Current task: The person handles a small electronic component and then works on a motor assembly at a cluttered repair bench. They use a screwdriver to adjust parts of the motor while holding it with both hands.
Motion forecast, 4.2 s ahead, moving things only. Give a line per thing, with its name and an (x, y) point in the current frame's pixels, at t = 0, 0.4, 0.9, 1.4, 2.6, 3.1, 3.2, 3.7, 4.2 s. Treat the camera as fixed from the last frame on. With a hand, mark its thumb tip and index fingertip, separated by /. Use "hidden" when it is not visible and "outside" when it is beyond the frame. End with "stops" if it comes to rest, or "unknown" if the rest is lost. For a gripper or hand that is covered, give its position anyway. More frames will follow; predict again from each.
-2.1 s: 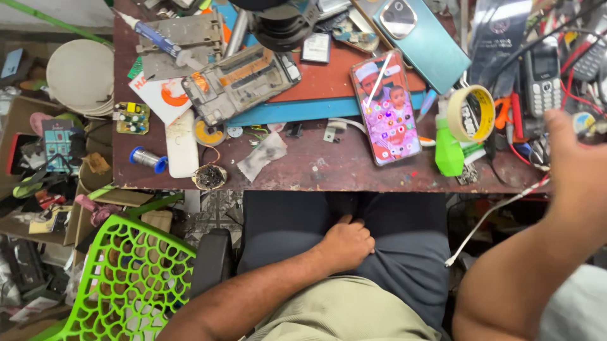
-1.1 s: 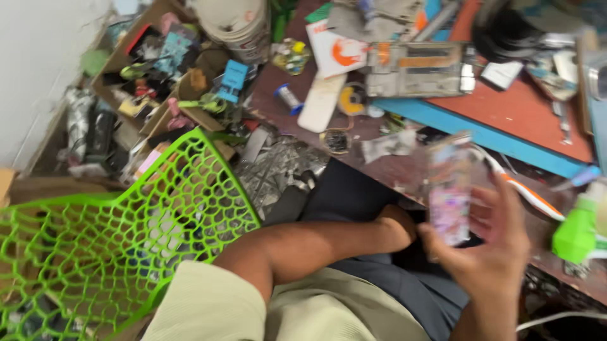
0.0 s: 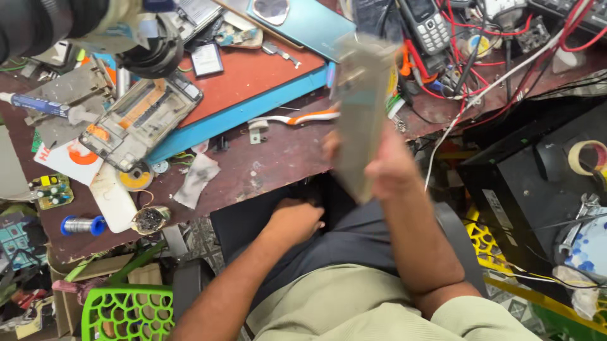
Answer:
smartphone in clear case with photo wallpaper: (361, 116) (478, 43) outside outside stops
teal Vivo smartphone: (303, 24) (303, 24) (303, 24) (291, 8) (321, 6) stops
opened phone with exposed battery: hidden hidden hidden hidden hidden hidden hidden (260, 46) (284, 110)
left hand: (326, 226)/(318, 215) (337, 206)/(333, 199) (304, 160)/(293, 162) (295, 138)/(280, 150) (302, 142)/(286, 155) (303, 142)/(287, 154) (303, 142)/(287, 154) (300, 142)/(284, 154) (274, 136)/(266, 148)
right hand: (370, 171)/(342, 106) (456, 70)/(533, 3) outside (288, 46)/outside unknown

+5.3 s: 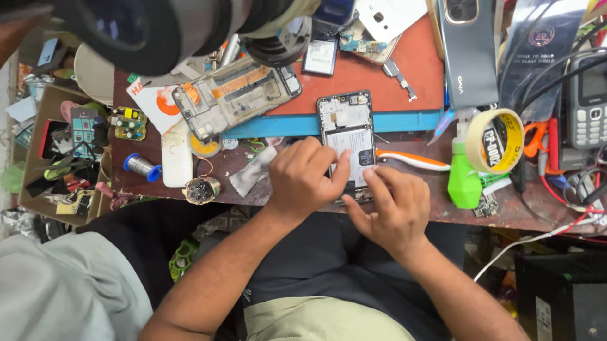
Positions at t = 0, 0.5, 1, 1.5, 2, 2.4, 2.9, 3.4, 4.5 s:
opened phone with exposed battery: (349, 144) (350, 144) (354, 142) (353, 143) (351, 133) (346, 120) (401, 9) hidden hidden
small orange flex cable: hidden hidden hidden hidden hidden (429, 224) (423, 211) (396, 210) (389, 180)
left hand: (345, 151)/(328, 164) (352, 153)/(333, 169) (359, 153)/(340, 170) (359, 154)/(339, 168) (389, 169)/(354, 120) (370, 145)/(341, 94) (414, 32)/outside unknown
right hand: (349, 193)/(372, 168) outside outside (386, 61)/(393, 62) (423, 213)/(425, 210) (430, 226)/(435, 223) (424, 214)/(431, 212) (406, 218)/(404, 213) (408, 190)/(415, 181)

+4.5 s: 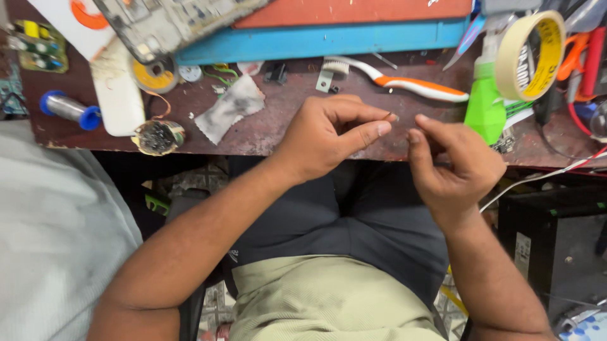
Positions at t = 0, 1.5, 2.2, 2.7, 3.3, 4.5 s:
small orange flex cable: (389, 117) (384, 146) (349, 131) (359, 150) (369, 152) (377, 157)
left hand: (380, 131)/(387, 120) (373, 152)/(372, 139) (359, 138)/(349, 140) (359, 153)/(352, 150) (366, 159)/(364, 150) (367, 159)/(363, 151)
right hand: (410, 129)/(419, 116) (390, 140)/(402, 145) (436, 131)/(452, 115) (372, 152)/(381, 146) (381, 147)/(394, 144) (384, 153)/(396, 148)

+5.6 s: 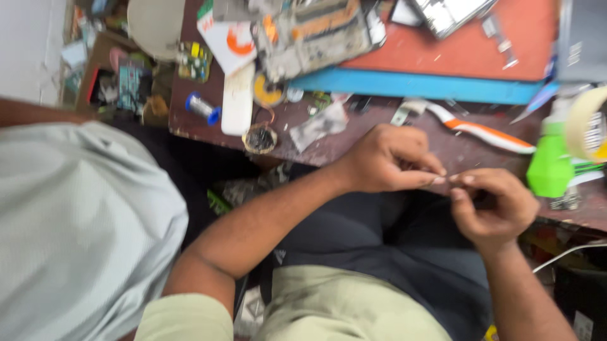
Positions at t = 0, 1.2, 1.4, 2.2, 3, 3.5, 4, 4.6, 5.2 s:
small orange flex cable: (447, 178) (430, 170) (456, 187) (434, 165) (431, 163) (437, 155) (437, 159) (437, 156) hidden
orange and white toothbrush: (469, 128) (469, 128) (469, 128) (442, 157) (447, 162) (447, 161) (441, 163) (438, 160) (420, 149)
left hand: (434, 182)/(440, 174) (413, 165)/(416, 155) (417, 145)/(423, 129) (425, 161)/(422, 148) (412, 163)/(432, 151) (418, 168)/(432, 151) (410, 170)/(424, 164) (405, 161)/(419, 151) (420, 176)/(416, 167)
right hand: (459, 181)/(468, 179) (444, 180)/(454, 178) (455, 191)/(470, 199) (432, 182)/(437, 180) (432, 180)/(435, 176) (467, 178)/(471, 174) (453, 172)/(451, 163) (453, 169)/(451, 161) (446, 161)/(456, 158)

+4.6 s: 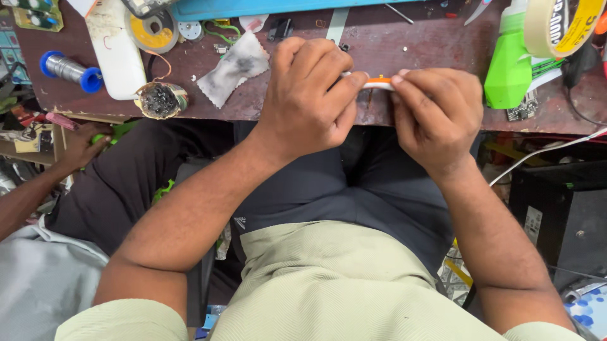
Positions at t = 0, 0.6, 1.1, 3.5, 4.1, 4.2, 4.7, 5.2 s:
orange and white toothbrush: (377, 82) (356, 73) (347, 70) (346, 71) (345, 95) stops
electric fan motor with copper windings: hidden hidden hidden hidden (316, 94) (353, 93) (353, 88) (353, 96)
left hand: (345, 90)/(357, 76) (363, 106)/(357, 96) (371, 106)/(352, 106) unknown
right hand: (399, 91)/(395, 81) (391, 83)/(400, 77) (390, 89)/(394, 80) (381, 101)/(387, 67) (389, 151)/(415, 114) (385, 161)/(414, 119) (399, 130)/(408, 115) (400, 148)/(414, 131)

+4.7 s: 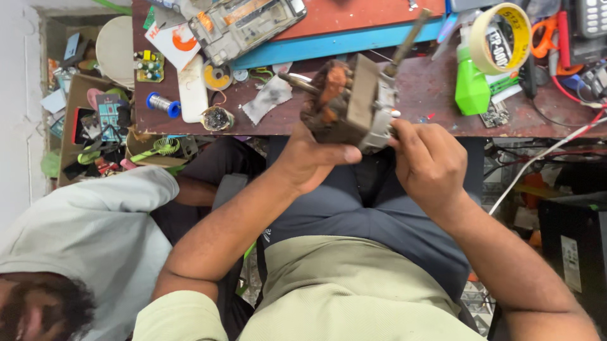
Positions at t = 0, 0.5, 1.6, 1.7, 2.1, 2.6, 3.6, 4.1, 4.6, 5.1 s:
electric fan motor with copper windings: (351, 102) (351, 107) (357, 139) (369, 144) (375, 145) (370, 142) (366, 138) stops
left hand: (352, 157)/(353, 96) (346, 144)/(352, 95) (332, 180)/(364, 95) (350, 183)/(374, 101) (365, 182)/(374, 104) (382, 183)/(368, 98) (377, 170)/(359, 99) (378, 162)/(359, 99) (371, 157)/(358, 99) (366, 149)/(355, 93)
right hand: (392, 135)/(394, 120) (392, 145)/(399, 129) (388, 216)/(441, 97) (368, 218)/(426, 97) (362, 198)/(413, 114) (374, 195)/(403, 114) (356, 192)/(415, 124) (355, 186)/(411, 119) (351, 190)/(411, 124) (348, 185)/(414, 121)

